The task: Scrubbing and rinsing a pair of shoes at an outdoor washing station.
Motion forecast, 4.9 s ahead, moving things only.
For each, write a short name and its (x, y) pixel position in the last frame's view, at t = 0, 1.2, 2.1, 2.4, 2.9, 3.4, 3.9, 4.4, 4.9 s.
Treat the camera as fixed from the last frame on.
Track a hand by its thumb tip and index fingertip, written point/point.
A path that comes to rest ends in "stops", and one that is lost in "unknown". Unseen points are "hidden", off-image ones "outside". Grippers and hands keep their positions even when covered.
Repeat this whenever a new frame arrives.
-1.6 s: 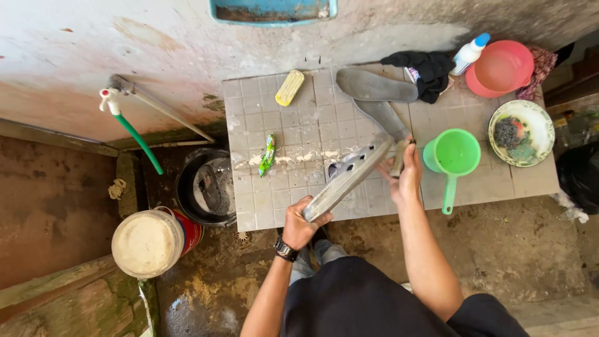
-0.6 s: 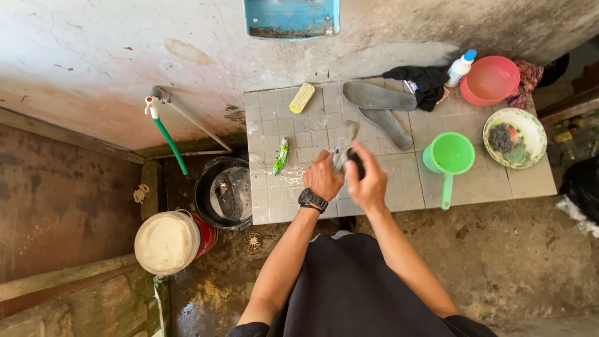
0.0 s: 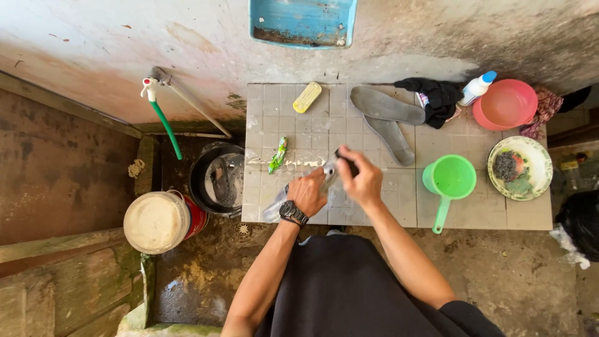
grey clog shoe: (314, 183) (339, 174) (317, 173) (321, 176) (312, 173) (323, 185) (317, 177) (319, 173) (321, 172)
black scrub brush: (347, 164) (363, 156) (337, 182) (345, 183) (342, 184) (343, 178) (322, 187) (314, 190) (319, 188)
left hand: (320, 194)/(324, 182) (345, 181)/(331, 163) (327, 190)/(329, 179) (326, 195)/(328, 182) (316, 200)/(324, 185) (327, 201)/(318, 182) (317, 199)/(312, 185) (310, 201)/(310, 191) (312, 199)/(313, 182)
right hand: (339, 161)/(343, 150) (360, 153)/(362, 141) (333, 178)/(337, 164) (340, 182)/(340, 168) (333, 182)/(334, 169) (347, 170)/(341, 168) (316, 184)/(319, 171) (312, 189)/(312, 177) (314, 191)/(315, 178)

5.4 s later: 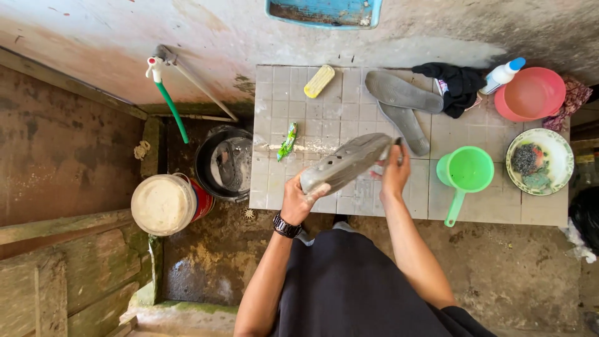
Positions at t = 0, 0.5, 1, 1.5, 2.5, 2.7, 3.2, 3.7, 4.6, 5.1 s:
grey clog shoe: (345, 163) (342, 151) (327, 165) (330, 172) (329, 177) (339, 165) (340, 166) (333, 174) stops
black scrub brush: (398, 152) (335, 184) (372, 144) (332, 169) (352, 150) (327, 166) (317, 171) (362, 136) (363, 148) (369, 135)
left hand: (329, 188)/(324, 172) (318, 168)/(316, 146) (302, 180)/(304, 169) (314, 187)/(303, 189) (309, 185)/(297, 188) stops
right hand: (394, 147)/(400, 142) (336, 181)/(340, 158) (372, 140)/(373, 130) (329, 169)/(334, 162) (347, 146)/(348, 140) (323, 167)/(322, 161) (311, 173)/(312, 163) (348, 135)/(351, 132) (363, 140)/(369, 136) (359, 138)/(363, 132)

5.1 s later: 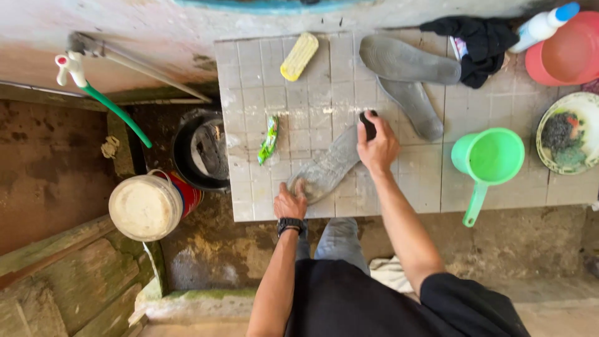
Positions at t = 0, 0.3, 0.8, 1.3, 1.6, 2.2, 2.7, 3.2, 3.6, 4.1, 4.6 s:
grey clog shoe: (329, 166) (330, 167) (324, 172) (336, 162) (332, 166) (331, 167) (313, 167) (346, 148) (358, 145) (360, 141) (358, 155)
black scrub brush: (368, 125) (331, 167) (339, 144) (312, 192) (398, 120) (345, 146) (344, 130) (363, 149) (330, 175) (397, 160) (419, 163)
left hand: (300, 181)/(288, 188) (300, 184)/(287, 189) (299, 182)/(289, 188) (299, 184)/(287, 185) (298, 185)/(300, 186) (299, 184)/(303, 180) (276, 187)/(288, 190) (318, 171)/(310, 175) (320, 188)/(313, 190) (351, 166)/(371, 149) (362, 150)/(353, 151)
right hand: (356, 131)/(361, 123) (325, 170)/(323, 159) (331, 139)/(334, 134) (313, 190)/(307, 183) (383, 122)/(394, 109) (335, 148)/(344, 129) (338, 127)/(341, 114) (353, 152)/(367, 136) (322, 172)/(326, 161) (408, 154)/(400, 151) (415, 163)/(428, 145)

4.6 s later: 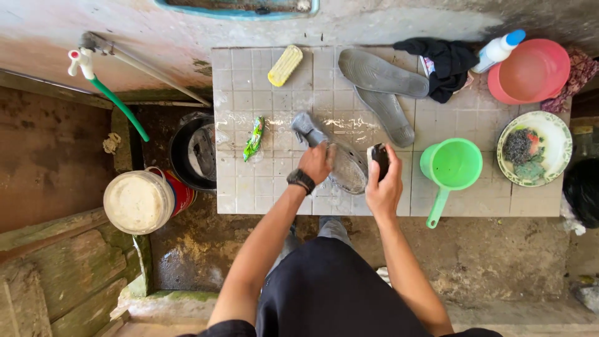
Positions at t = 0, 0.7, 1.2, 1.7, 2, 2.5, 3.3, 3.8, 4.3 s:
grey clog shoe: (332, 156) (297, 175) (287, 172) (289, 169) (285, 165) (290, 154) (271, 165) (270, 170) (278, 174)
black scrub brush: (378, 161) (318, 147) (285, 181) (301, 150) (293, 161) (273, 180) (307, 156) (300, 162) (277, 205)
left hand: (335, 152)/(328, 152) (304, 157)/(317, 152) (274, 157)/(302, 153) (276, 159)/(295, 149) (265, 155)/(292, 147) (272, 153)/(284, 163) (260, 166)/(279, 151) (265, 165)/(285, 156) (269, 169)/(287, 162)
right hand: (374, 160)/(387, 145) (309, 151)/(314, 138) (281, 175)/(286, 162) (289, 154)/(295, 140) (282, 161)/(287, 145) (275, 184)/(279, 165) (300, 158)/(312, 135) (294, 162)/(298, 148) (272, 206)/(274, 193)

